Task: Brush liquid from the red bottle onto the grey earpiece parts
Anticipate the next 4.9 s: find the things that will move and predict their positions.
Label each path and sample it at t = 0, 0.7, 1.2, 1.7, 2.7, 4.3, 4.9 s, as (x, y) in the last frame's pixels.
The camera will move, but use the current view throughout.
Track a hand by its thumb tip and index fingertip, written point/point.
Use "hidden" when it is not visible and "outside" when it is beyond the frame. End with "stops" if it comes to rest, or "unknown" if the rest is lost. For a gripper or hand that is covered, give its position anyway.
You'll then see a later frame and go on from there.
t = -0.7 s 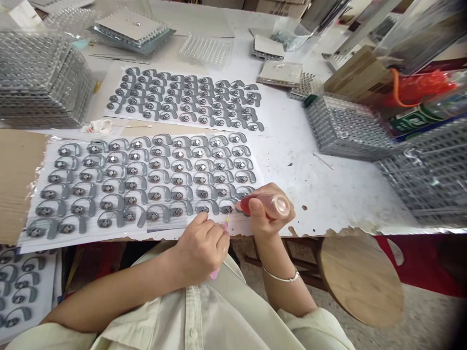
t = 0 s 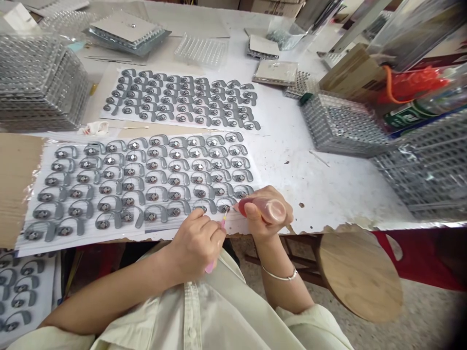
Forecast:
red squeeze bottle: (262, 209) (263, 212) (261, 213) (262, 211) (264, 210) (267, 166) (254, 182)
thin pink brush: (216, 248) (210, 237) (207, 231) (206, 231) (206, 226) (209, 221) (214, 223)
left hand: (218, 233)/(218, 243) (216, 224)/(219, 232) (216, 222)/(219, 230) (216, 221)/(218, 228) (215, 220)/(219, 225) (212, 216)/(216, 218) (215, 215)/(218, 218)
right hand: (244, 201)/(248, 204) (243, 205)/(249, 208) (243, 206)/(248, 210) (245, 206)/(246, 209) (256, 203)/(254, 206) (252, 160)/(255, 173) (238, 177)/(238, 185)

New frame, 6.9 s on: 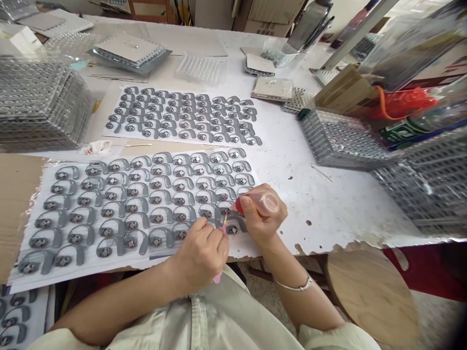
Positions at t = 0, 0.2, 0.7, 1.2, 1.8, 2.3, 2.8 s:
red squeeze bottle: (258, 203) (259, 204) (266, 207) (263, 208) (262, 214) stops
thin pink brush: (221, 248) (221, 248) (216, 244) (215, 243) (213, 237) (207, 223) (206, 221)
left hand: (223, 237)/(222, 248) (223, 237)/(222, 247) (220, 231)/(223, 241) (219, 231)/(222, 239) (220, 226)/(219, 236) (215, 222)/(219, 225) (216, 220)/(219, 224)
right hand: (243, 196)/(244, 207) (243, 197)/(246, 207) (250, 199)/(251, 208) (245, 200)/(249, 208) (244, 205)/(249, 212) stops

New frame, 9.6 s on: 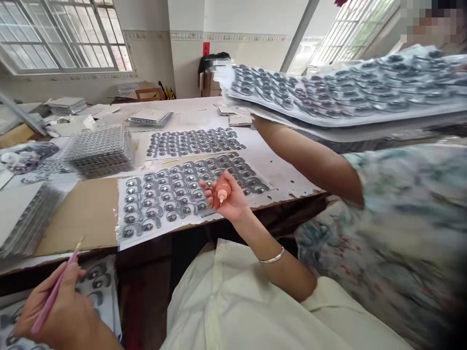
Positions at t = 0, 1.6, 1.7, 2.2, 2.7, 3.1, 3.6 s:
red squeeze bottle: (222, 190) (239, 191) (240, 193) (235, 196) (230, 200) (227, 199) (225, 201)
thin pink brush: hidden hidden hidden (145, 172) (125, 190) (126, 192) (121, 195)
right hand: (223, 172)/(218, 186) (238, 179)/(234, 188) (237, 179)/(232, 188) (234, 182)/(229, 193) (227, 186)/(223, 198) (224, 187)/(221, 198) (222, 188)/(218, 199)

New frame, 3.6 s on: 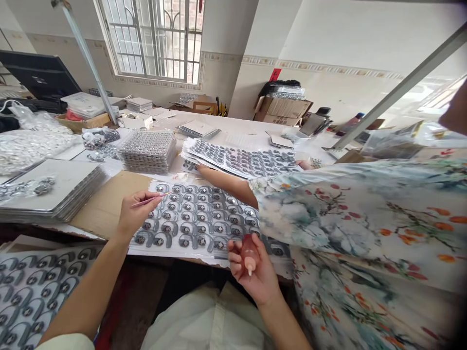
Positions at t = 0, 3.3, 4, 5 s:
red squeeze bottle: (250, 254) (304, 185) (306, 208) (286, 218)
thin pink brush: (147, 200) (244, 216) (262, 244) (261, 250)
left hand: (162, 199)/(159, 197) (250, 209)/(251, 215) (265, 239)/(270, 241) (264, 244)/(261, 250)
right hand: (250, 236)/(241, 246) (311, 171)/(293, 181) (302, 201)/(295, 206) (273, 218)/(279, 221)

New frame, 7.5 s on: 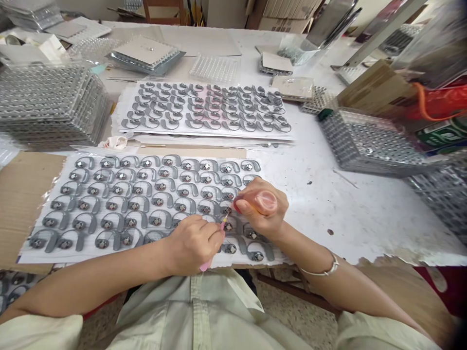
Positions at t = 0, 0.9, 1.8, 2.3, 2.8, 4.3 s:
red squeeze bottle: (257, 202) (267, 205) (273, 216) (277, 221) (271, 221) (270, 228)
thin pink brush: (214, 244) (212, 243) (218, 232) (211, 239) (211, 239) (209, 234)
right hand: (237, 200)/(243, 205) (251, 204)/(253, 201) unknown

